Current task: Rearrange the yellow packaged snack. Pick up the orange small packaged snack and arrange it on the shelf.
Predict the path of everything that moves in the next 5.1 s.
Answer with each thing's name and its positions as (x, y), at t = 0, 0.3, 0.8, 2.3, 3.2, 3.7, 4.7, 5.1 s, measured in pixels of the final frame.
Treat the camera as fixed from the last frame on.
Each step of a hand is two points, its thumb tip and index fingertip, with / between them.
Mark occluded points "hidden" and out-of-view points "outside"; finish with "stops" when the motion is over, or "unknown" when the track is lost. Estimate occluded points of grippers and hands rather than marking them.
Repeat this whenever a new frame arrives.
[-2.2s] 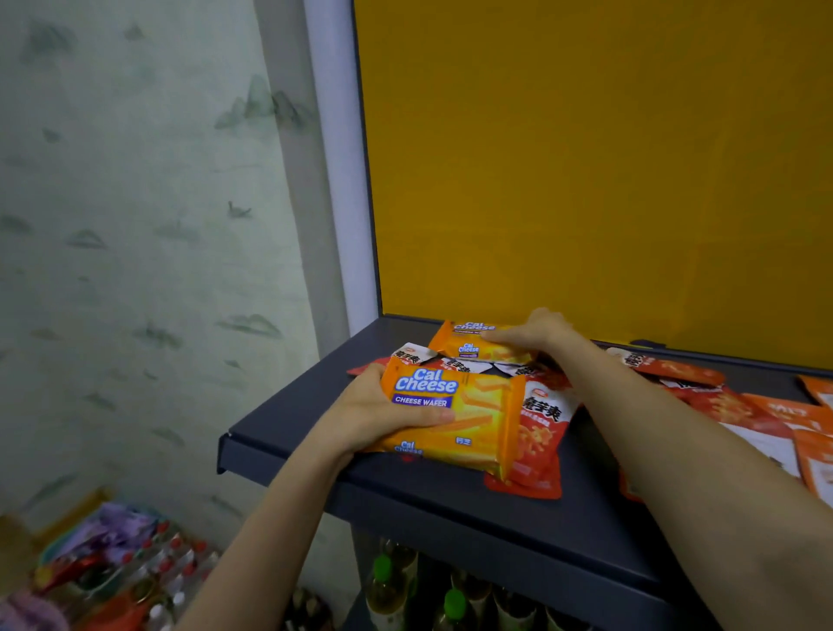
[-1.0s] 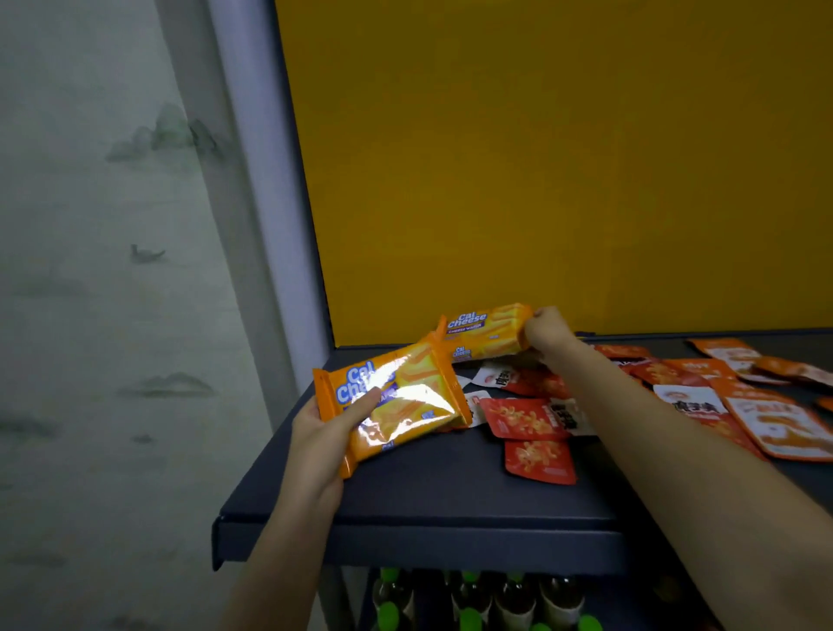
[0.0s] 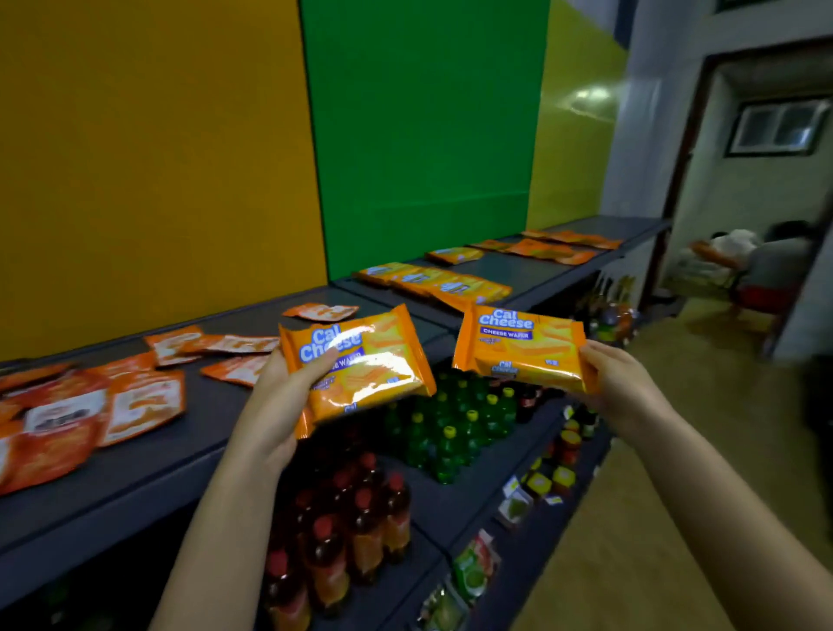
yellow Cal Cheese wafer pack: (358, 366) (488, 379) (563, 323) (467, 267) (461, 265) (461, 265) (461, 265) hidden
yellow Cal Cheese wafer pack: (523, 346) (629, 368) (668, 331) (544, 256) (537, 263) (534, 262) (564, 247) hidden
left hand: (338, 348)/(333, 335) (493, 357)/(483, 350) (572, 300)/(565, 294) (485, 256)/(481, 259) (500, 261)/(483, 260) (496, 257)/(478, 258) (482, 437)/(470, 452) (394, 488)/(374, 514)
right hand: (577, 345)/(565, 335) (685, 368)/(663, 365) (716, 325)/(697, 323) (535, 249)/(527, 254) (523, 258)/(507, 252) (518, 254)/(504, 251) (509, 318)/(489, 316) (440, 347)/(417, 344)

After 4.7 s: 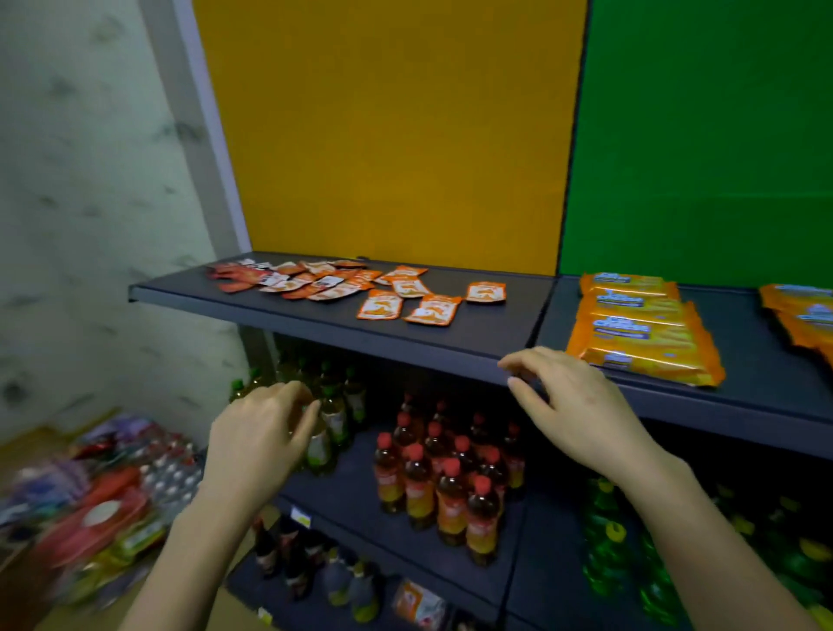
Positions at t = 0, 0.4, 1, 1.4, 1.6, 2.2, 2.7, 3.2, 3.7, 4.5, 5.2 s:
small orange snack packet: (433, 310) (433, 310) (432, 311) (440, 318) (450, 315) (497, 291) (478, 270) (438, 278) (466, 295) (473, 279) outside
small orange snack packet: (485, 291) (485, 291) (485, 291) (485, 291) (485, 291) (471, 284) (454, 260) (414, 268) (442, 285) (451, 258) outside
small orange snack packet: (411, 288) (411, 288) (411, 288) (411, 288) (411, 288) (411, 288) (411, 288) (397, 274) (422, 280) (431, 245) outside
small orange snack packet: (380, 306) (380, 306) (380, 306) (385, 306) (379, 302) (415, 281) (398, 267) (369, 262) (410, 277) (411, 234) (610, 392)
small orange snack packet: (402, 273) (402, 273) (402, 273) (402, 273) (402, 273) (402, 273) (405, 267) (377, 264) (419, 278) (417, 224) (612, 359)
left hand: (317, 406)/(304, 404) (267, 376)/(260, 379) (358, 286)/(345, 292) (391, 301)/(369, 280) (381, 300)/(373, 282) (415, 273)/(414, 282) (397, 260)/(394, 260) (371, 256)/(367, 257) (405, 273)/(396, 267) (411, 233)/(417, 226) (604, 386)/(618, 378)
right hand: (507, 370)/(495, 354) (413, 344)/(410, 331) (420, 289)/(450, 287) (408, 307)/(457, 283) (416, 305)/(457, 274) (473, 282)/(501, 280) (454, 269)/(467, 267) (417, 280)/(423, 276) (442, 292)/(450, 289) (454, 261)/(459, 255) outside

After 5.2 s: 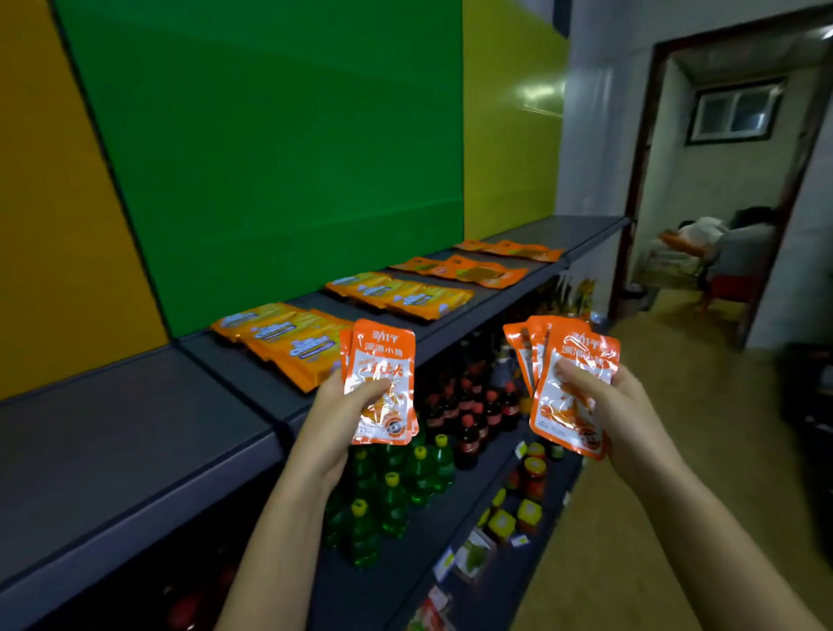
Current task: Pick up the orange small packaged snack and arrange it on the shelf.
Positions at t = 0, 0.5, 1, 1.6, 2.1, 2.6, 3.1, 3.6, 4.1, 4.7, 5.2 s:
small orange snack packet: (575, 392) (711, 363) (701, 310) (682, 283) (648, 246) (586, 234) (531, 226) (496, 242) stops
small orange snack packet: (547, 362) (681, 341) (681, 293) (667, 268) (639, 231) (581, 221) (543, 215) (536, 219) (540, 219) (547, 217) (538, 231)
small orange snack packet: (521, 354) (669, 332) (671, 286) (663, 261) (655, 219) (610, 204) (575, 197) (561, 202) (560, 204) (567, 204) (554, 207)
small orange snack packet: (381, 383) (559, 361) (595, 305) (615, 280) (618, 244) (572, 226) (533, 214) (530, 216) (533, 216) (541, 215) (533, 214)
small orange snack packet: (350, 364) (542, 342) (583, 289) (606, 266) (613, 232) (576, 218) (542, 209) (538, 211) (541, 210) (549, 209) (541, 209)
left hand: (388, 378)/(390, 366) (565, 356)/(563, 350) (598, 303)/(599, 298) (618, 275)/(616, 272) (620, 239)/(616, 237) (582, 222)/(576, 219) (539, 214)/(533, 212) (533, 216)/(528, 216) (536, 216)/(532, 216) (543, 212)/(541, 212) (533, 210)/(531, 212)
right hand: (556, 360)/(553, 358) (696, 339)/(697, 337) (693, 290)/(695, 288) (677, 267)/(675, 268) (646, 230)/(644, 230) (587, 219)/(585, 220) (535, 216)/(535, 219) (506, 232)/(503, 235) (504, 231)/(503, 235) (540, 215)/(537, 217) (536, 227)/(530, 230)

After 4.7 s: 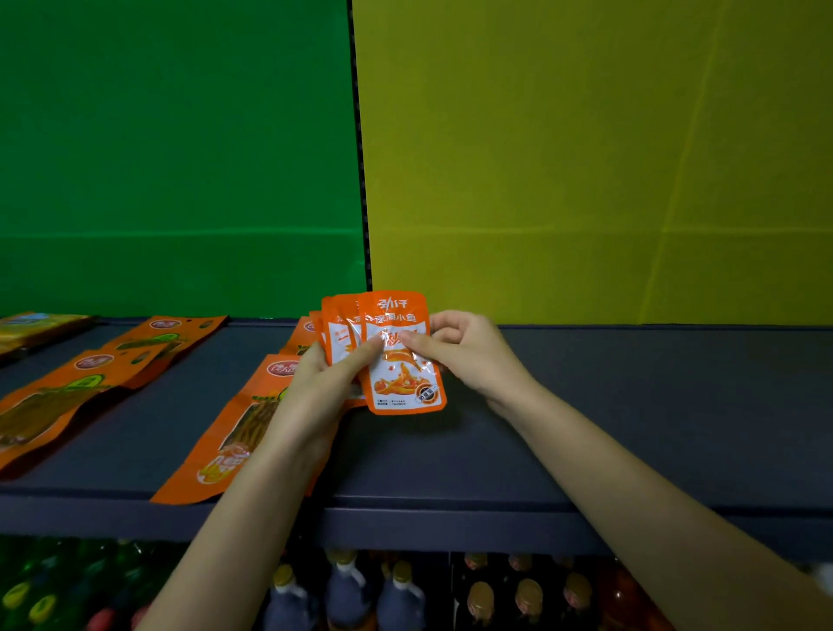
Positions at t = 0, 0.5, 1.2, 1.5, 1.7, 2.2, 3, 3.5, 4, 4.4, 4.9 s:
small orange snack packet: (400, 353) (494, 374) (479, 387) (480, 380) stops
small orange snack packet: (361, 341) (339, 331) (374, 351) (387, 358) (419, 372) (499, 422) (490, 452) stops
small orange snack packet: (337, 338) (287, 328) (322, 338) (337, 342) (367, 354) (357, 337) (387, 348) (533, 347) (588, 343) (576, 347) (582, 344)
small orange snack packet: (319, 333) (266, 324) (300, 332) (322, 341) (347, 346) (313, 323) (345, 331) (503, 325) (521, 326) (549, 353) (610, 382)
left hand: (381, 331)/(376, 327) (315, 316)/(330, 318) (350, 330)/(353, 326) (363, 333)/(367, 330) (397, 346)/(397, 342) (359, 319)/(361, 313) (393, 328)/(392, 322) (543, 334)/(539, 326) (506, 309)/(515, 310) (540, 343)/(541, 345) (608, 368)/(581, 371)
right hand: (395, 336)/(408, 337) (504, 360)/(503, 359) (486, 367)/(502, 368) (494, 336)/(502, 351) (447, 325)/(454, 371) (499, 393)/(511, 424) (494, 394)/(528, 419) (546, 333)/(563, 357) (599, 325)/(599, 330) (592, 329)/(596, 339) (599, 324)/(609, 344)

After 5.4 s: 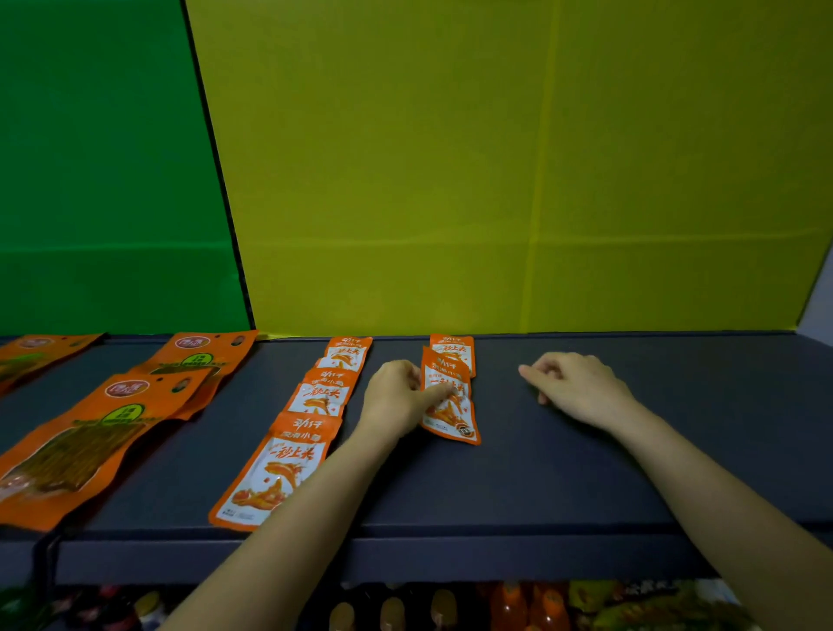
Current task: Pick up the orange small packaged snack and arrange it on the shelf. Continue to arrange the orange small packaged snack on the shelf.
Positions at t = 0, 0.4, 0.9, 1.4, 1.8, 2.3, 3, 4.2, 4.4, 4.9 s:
left hand: (454, 384)/(427, 391) (453, 385)/(418, 398) (409, 349)/(388, 353) outside unknown
right hand: (519, 361)/(530, 385) (527, 366)/(531, 387) (513, 367)/(515, 373) (128, 504)/(130, 494) outside outside outside outside outside outside

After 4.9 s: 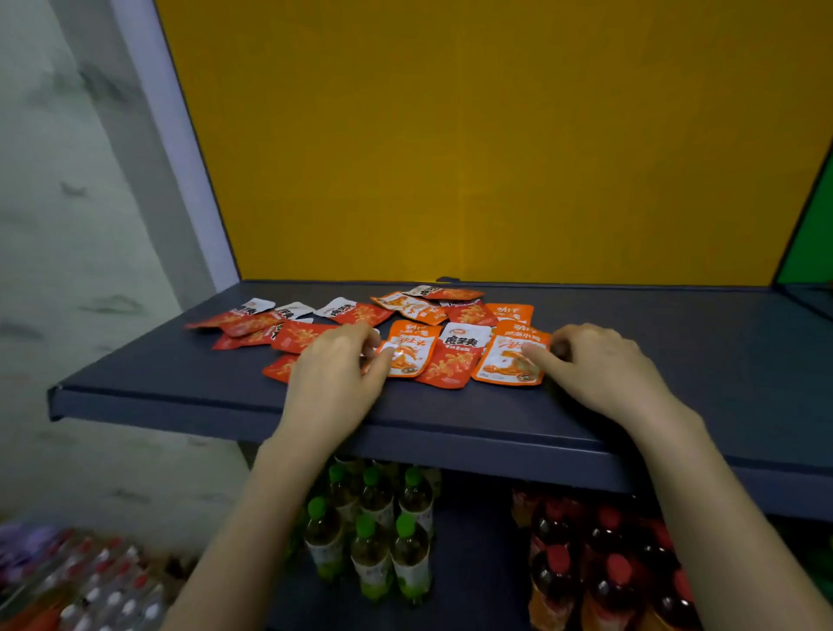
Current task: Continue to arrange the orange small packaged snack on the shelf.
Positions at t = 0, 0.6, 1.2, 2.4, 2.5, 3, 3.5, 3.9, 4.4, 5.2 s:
small orange snack packet: (512, 356) (538, 350) (519, 328) (562, 294) (562, 295) (579, 293) outside hidden hidden hidden
small orange snack packet: (509, 316) (509, 316) (497, 340) (534, 311) (534, 312) (544, 311) (754, 343) outside hidden hidden
small orange snack packet: (409, 349) (413, 349) (381, 309) (404, 311) (402, 307) (345, 292) (497, 297) outside hidden hidden
small orange snack packet: (410, 307) (410, 307) (410, 307) (444, 317) (444, 313) (391, 282) (568, 272) outside hidden hidden
left hand: (390, 344)/(379, 344) (428, 338)/(386, 316) (387, 291)/(370, 291) (416, 307)/(401, 301) (413, 304)/(400, 299) (357, 278)/(354, 285) (513, 268)/(509, 269) outside unknown
right hand: (518, 342)/(548, 348) (508, 348)/(551, 334) (495, 327)/(526, 321) (540, 287)/(550, 285) (542, 286)/(552, 286) (557, 283)/(564, 283) (823, 312)/(824, 307) unknown

